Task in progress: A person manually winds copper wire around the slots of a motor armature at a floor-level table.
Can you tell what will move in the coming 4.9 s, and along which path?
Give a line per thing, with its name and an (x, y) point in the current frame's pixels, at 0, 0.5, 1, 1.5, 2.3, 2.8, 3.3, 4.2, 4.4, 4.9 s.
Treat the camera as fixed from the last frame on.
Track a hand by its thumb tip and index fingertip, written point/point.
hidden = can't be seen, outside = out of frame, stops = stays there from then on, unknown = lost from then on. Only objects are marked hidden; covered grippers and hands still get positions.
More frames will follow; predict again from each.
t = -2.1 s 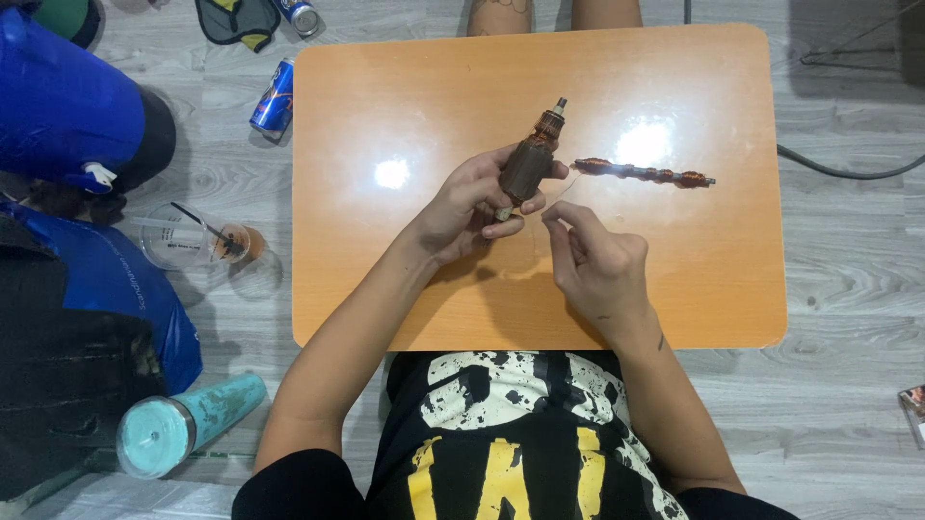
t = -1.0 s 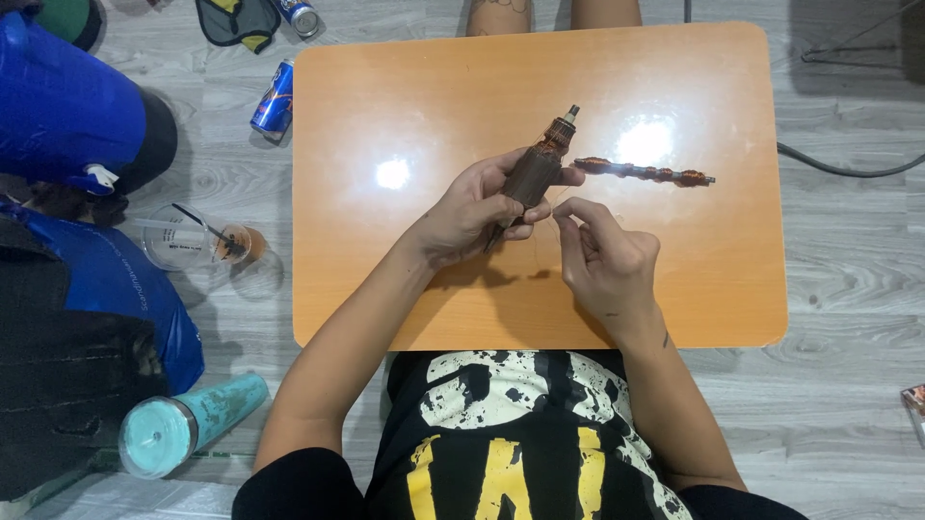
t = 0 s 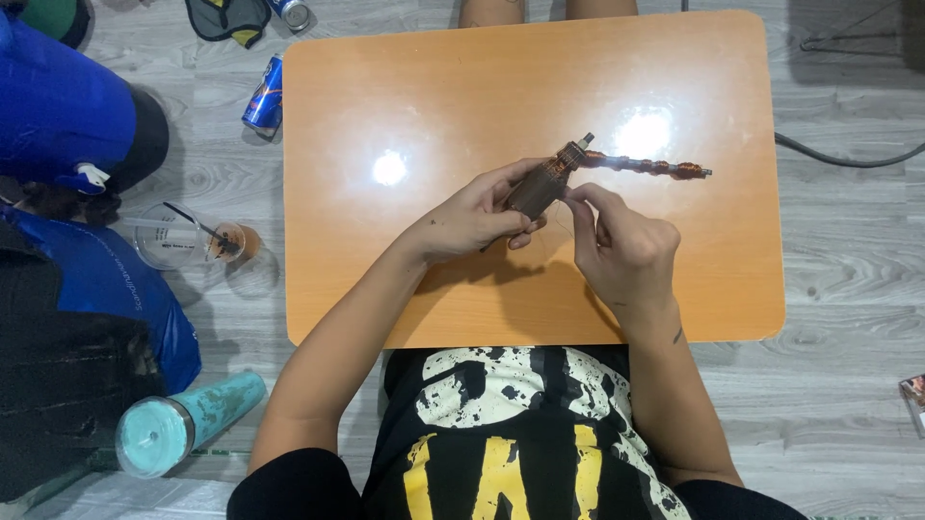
motor armature with copper windings: (539, 189) (544, 197) (543, 204) (539, 211) (538, 212) (537, 211) (529, 195) (537, 175) stops
thin copper wire strand: (564, 199) (576, 190) (591, 185) (597, 183) (592, 192) (589, 207) hidden hidden hidden hidden
left hand: (519, 228)/(556, 167) (521, 234)/(567, 175) (517, 237)/(569, 184) (509, 240)/(568, 192) (508, 239)/(567, 198) (507, 239)/(564, 196) (506, 223)/(555, 174) (538, 210)/(552, 139) stops
right hand: (582, 195)/(573, 196) (591, 189)/(582, 184) (605, 184)/(597, 183) (613, 179)/(605, 178) (613, 179)/(610, 150) (597, 175)/(581, 160) (597, 155)/(581, 142) (574, 114)/(564, 111) (569, 109)/(563, 107) (570, 109)/(561, 103)

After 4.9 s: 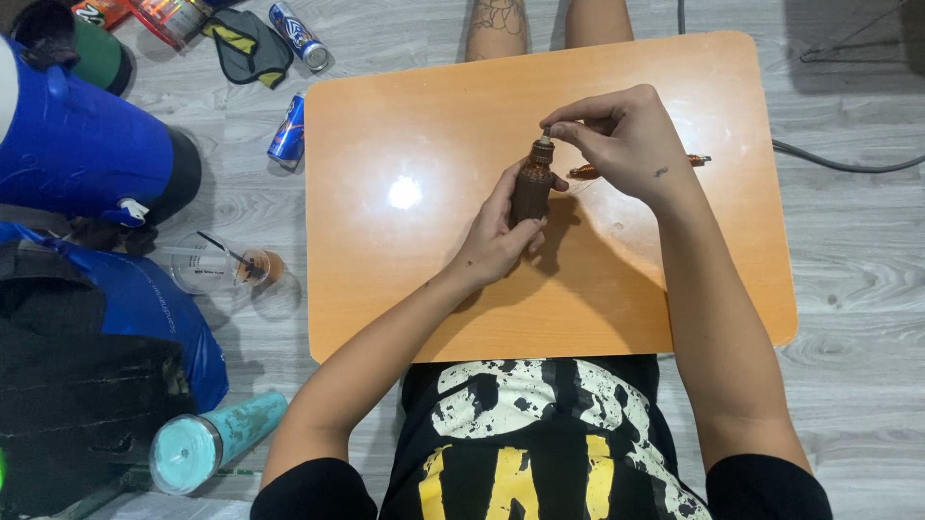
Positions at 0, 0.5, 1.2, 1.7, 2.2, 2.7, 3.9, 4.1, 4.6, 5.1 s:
motor armature with copper windings: (532, 191) (534, 189) (505, 171) (478, 153) (460, 145) (453, 143) (461, 153) (458, 160) (467, 177) (485, 192)
thin copper wire strand: hidden (550, 127) (555, 153) (526, 158) (497, 162) (469, 167) (465, 156) (478, 201) (504, 222) hidden
left hand: (535, 225)/(541, 154) (540, 221)/(540, 151) (516, 204)/(505, 132) (495, 188)/(475, 116) (476, 171)/(451, 100) (472, 169)/(456, 112) (434, 137)/(454, 101) (429, 135)/(455, 102) (433, 141)/(468, 133) (467, 163)/(495, 168)
right hand: (557, 131)/(548, 125) (556, 125)/(549, 122) (591, 142)/(582, 137) (518, 165)/(495, 127) (512, 162)/(491, 148) (478, 167)/(467, 168) (488, 189)/(490, 190) (493, 197)/(496, 197) (506, 224)/(512, 221) (497, 214)/(507, 191)

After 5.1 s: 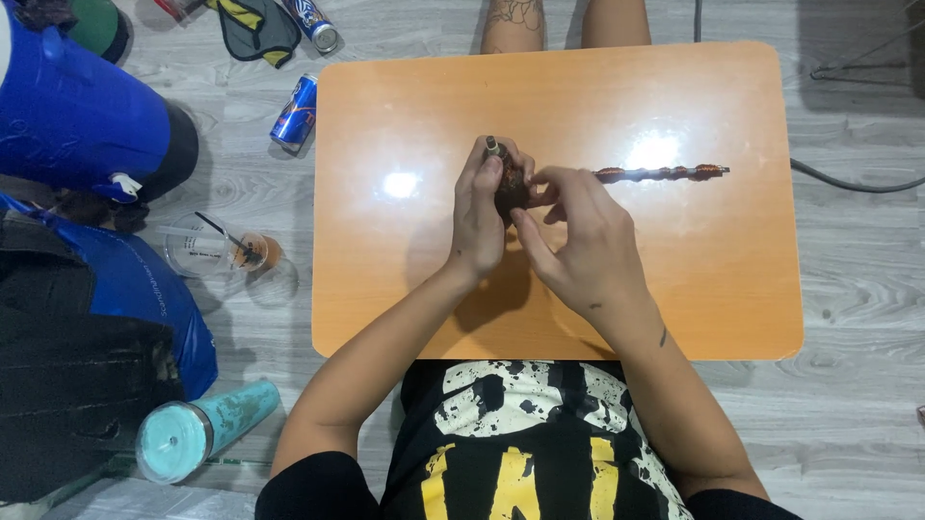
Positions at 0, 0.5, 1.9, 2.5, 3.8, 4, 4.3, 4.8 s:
motor armature with copper windings: (507, 185) (508, 189) (523, 201) (529, 203) (526, 211) (524, 209) (516, 203) (508, 202)
left hand: (492, 154)/(518, 160) (495, 158)/(520, 167) (518, 155)/(541, 176) (525, 169)/(555, 181) (524, 177)/(545, 188) (522, 182)/(548, 186) (514, 163)/(539, 177) (501, 153)/(526, 171)
right hand: (520, 208)/(532, 184) (535, 185)/(524, 177) (550, 147)/(538, 149) (564, 139)/(554, 144) (551, 155)/(543, 154) (557, 155)/(546, 156) (553, 155)/(545, 157) (544, 157)/(536, 157)

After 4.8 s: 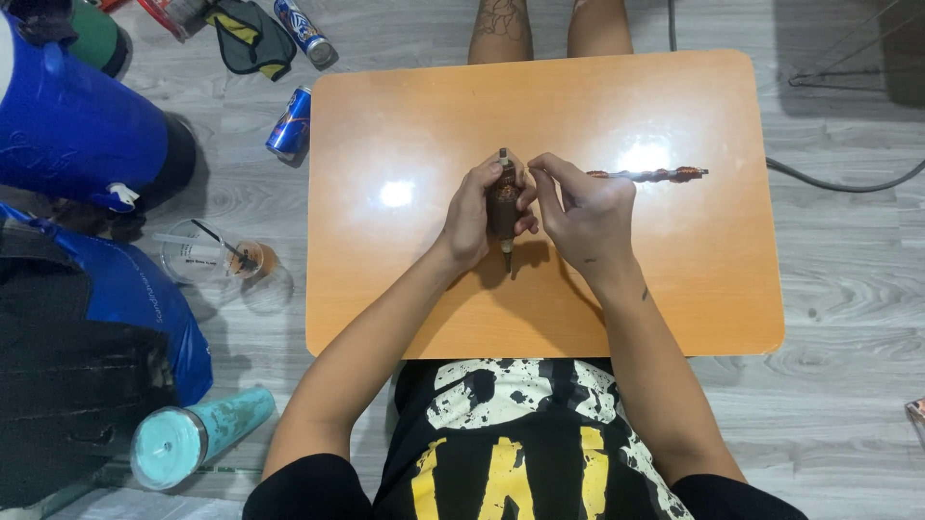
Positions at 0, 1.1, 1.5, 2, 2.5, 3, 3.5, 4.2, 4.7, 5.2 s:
motor armature with copper windings: (503, 209) (499, 206) (499, 205) (499, 207) (498, 207) (498, 208) (493, 200) (520, 211) (524, 212) (533, 216)
thin copper wire strand: (525, 169) hidden hidden hidden hidden hidden hidden (550, 148) (544, 146) (560, 148)
left hand: (496, 161)/(520, 179) (492, 157)/(513, 176) (482, 149)/(513, 171) (484, 156)/(508, 172) (499, 162)/(510, 176) (501, 169)/(510, 176) (493, 164)/(505, 165) (506, 200)/(539, 168) (517, 212)/(552, 176) (534, 205)/(562, 182)
right hand: (537, 165)/(529, 165) (526, 178)/(519, 178) (520, 189)/(508, 176) (516, 192)/(502, 170) (511, 193)/(502, 177) (510, 192)/(505, 185) (512, 194)/(512, 187) (568, 141)/(564, 137) (560, 132)/(553, 129) (579, 141)/(574, 138)

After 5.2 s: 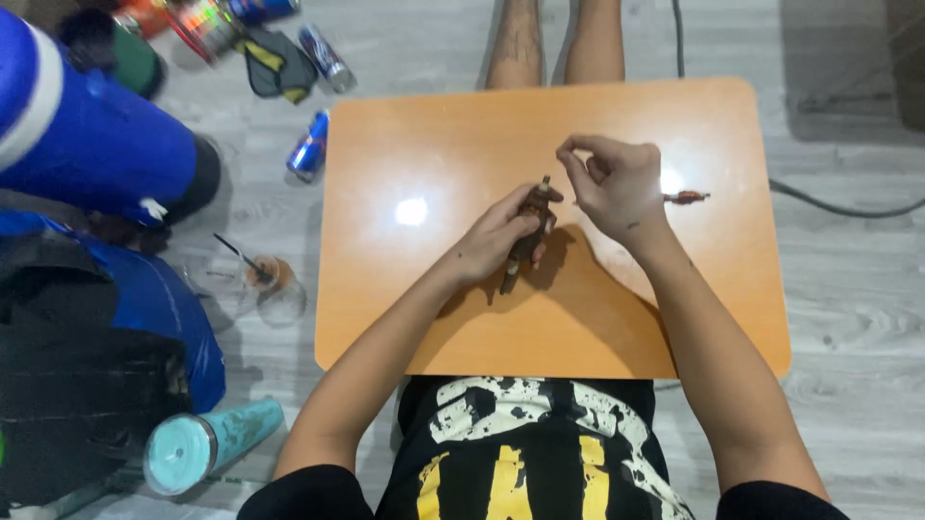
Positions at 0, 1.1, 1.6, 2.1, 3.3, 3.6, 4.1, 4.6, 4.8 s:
left hand: (530, 218)/(557, 195) (534, 258)/(567, 188) (539, 262)/(571, 193) (538, 262)/(572, 199) (540, 212)/(554, 227) (546, 215)/(555, 234) (545, 224)/(552, 241) (540, 212)/(545, 230) (517, 193)/(529, 207)
right hand: (571, 156)/(567, 153) (576, 140)/(573, 137) (579, 140)/(576, 138) (582, 144)/(576, 140) (578, 156)/(571, 154) (582, 166)/(577, 151) (564, 204)/(559, 206) (555, 206)/(556, 178) (627, 300)/(587, 132)

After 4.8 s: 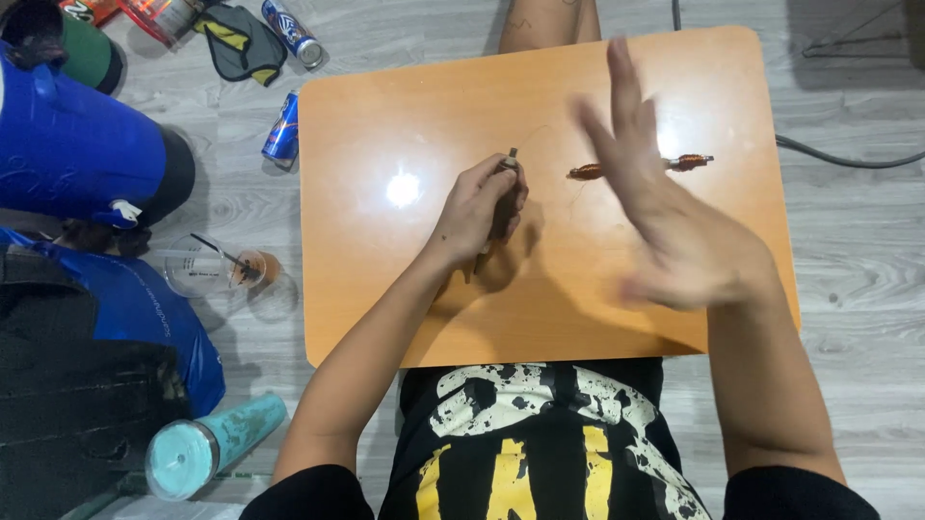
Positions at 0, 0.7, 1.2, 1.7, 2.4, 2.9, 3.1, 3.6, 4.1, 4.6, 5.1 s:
motor armature with copper windings: (502, 211) (503, 188) (508, 190) (497, 188) (444, 192) (454, 190) (478, 196) (485, 208) (488, 224) stops
thin copper wire strand: hidden hidden (524, 171) (514, 166) (517, 156) (526, 161) (518, 169) (499, 186) stops
left hand: (507, 174)/(520, 188) (515, 181)/(525, 193) (516, 183)/(526, 197) (506, 172)/(515, 188) (446, 150)/(465, 167) (455, 166)/(469, 181) (482, 180)/(491, 194) (489, 188)/(508, 205) (491, 189)/(516, 200) (486, 185)/(508, 200) (488, 198)/(506, 209)
right hand: (620, 291)/(574, 106) (532, 163)/(527, 161) (541, 165)/(533, 161) (534, 159)/(525, 155) (555, 157)/(541, 159) (600, 166)/(595, 143) (536, 227)/(526, 134) (504, 185)/(501, 180) (521, 176)/(505, 174) stops

